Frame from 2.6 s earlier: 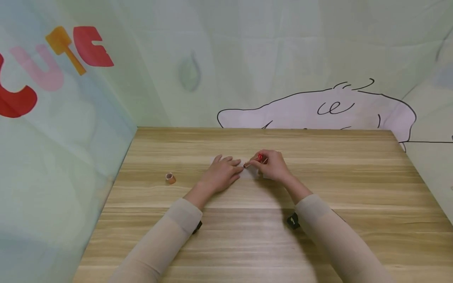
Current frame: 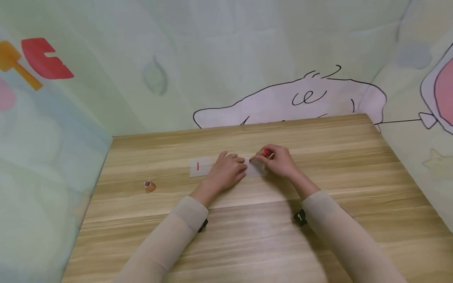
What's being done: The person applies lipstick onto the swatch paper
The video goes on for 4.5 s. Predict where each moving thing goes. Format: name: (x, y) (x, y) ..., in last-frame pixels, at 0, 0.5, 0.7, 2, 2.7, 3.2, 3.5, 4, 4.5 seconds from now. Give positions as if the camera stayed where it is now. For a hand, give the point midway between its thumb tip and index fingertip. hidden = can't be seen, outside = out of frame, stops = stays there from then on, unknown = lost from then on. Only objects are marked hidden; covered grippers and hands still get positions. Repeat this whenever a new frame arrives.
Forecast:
red lipstick tube: (261, 156) (261, 155) (261, 157) (270, 151) (267, 136) (260, 133) (250, 135) (240, 140) (236, 143)
left hand: (238, 171) (238, 171) (238, 171) (237, 166) (228, 149) (227, 142) (230, 143) (228, 142) (225, 145)
right hand: (249, 157) (248, 157) (249, 160) (261, 150) (258, 135) (251, 133) (244, 136) (234, 140) (232, 141)

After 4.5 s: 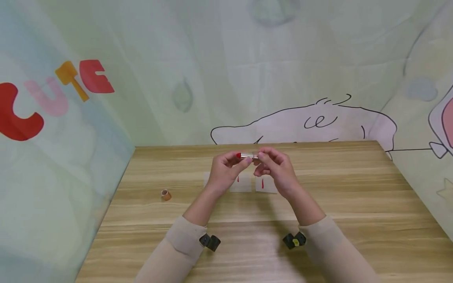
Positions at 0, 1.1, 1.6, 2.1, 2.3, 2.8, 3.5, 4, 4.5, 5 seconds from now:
left hand: (242, 158) (241, 159) (239, 159) (237, 161) (236, 160) (232, 161) (206, 167) (176, 173) (165, 187) (166, 193)
right hand: (249, 154) (247, 157) (246, 159) (244, 161) (243, 161) (242, 161) (244, 159) stops

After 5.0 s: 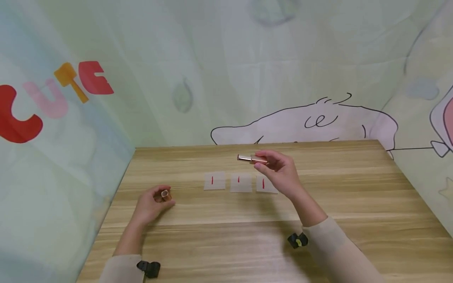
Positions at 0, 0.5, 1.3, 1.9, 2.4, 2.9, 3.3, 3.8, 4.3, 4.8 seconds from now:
rose-gold lipstick cap: (166, 196) (165, 195) (175, 177) (182, 162) (189, 150) (193, 149) (204, 157) (221, 165) (227, 166) (232, 168)
left hand: (166, 194) (163, 194) (173, 177) (180, 163) (185, 153) (190, 150) (202, 157) (218, 166) (223, 169) (228, 170)

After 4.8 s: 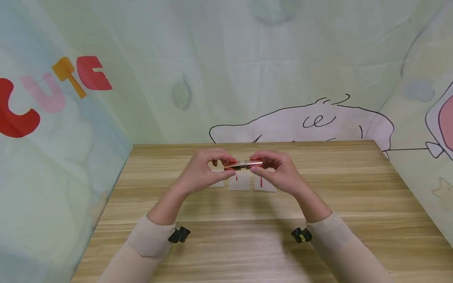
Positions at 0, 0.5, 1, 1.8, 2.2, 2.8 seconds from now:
red lipstick tube: (251, 164) (253, 164) (258, 167) (271, 167) (280, 168) (293, 170)
rose-gold lipstick cap: (233, 166) (237, 165) (243, 165) (262, 161) (273, 162) (288, 164)
left hand: (227, 168) (230, 168) (236, 165) (259, 161) (269, 162) (284, 164)
right hand: (242, 165) (241, 165) (246, 167) (257, 168) (266, 169) (280, 171)

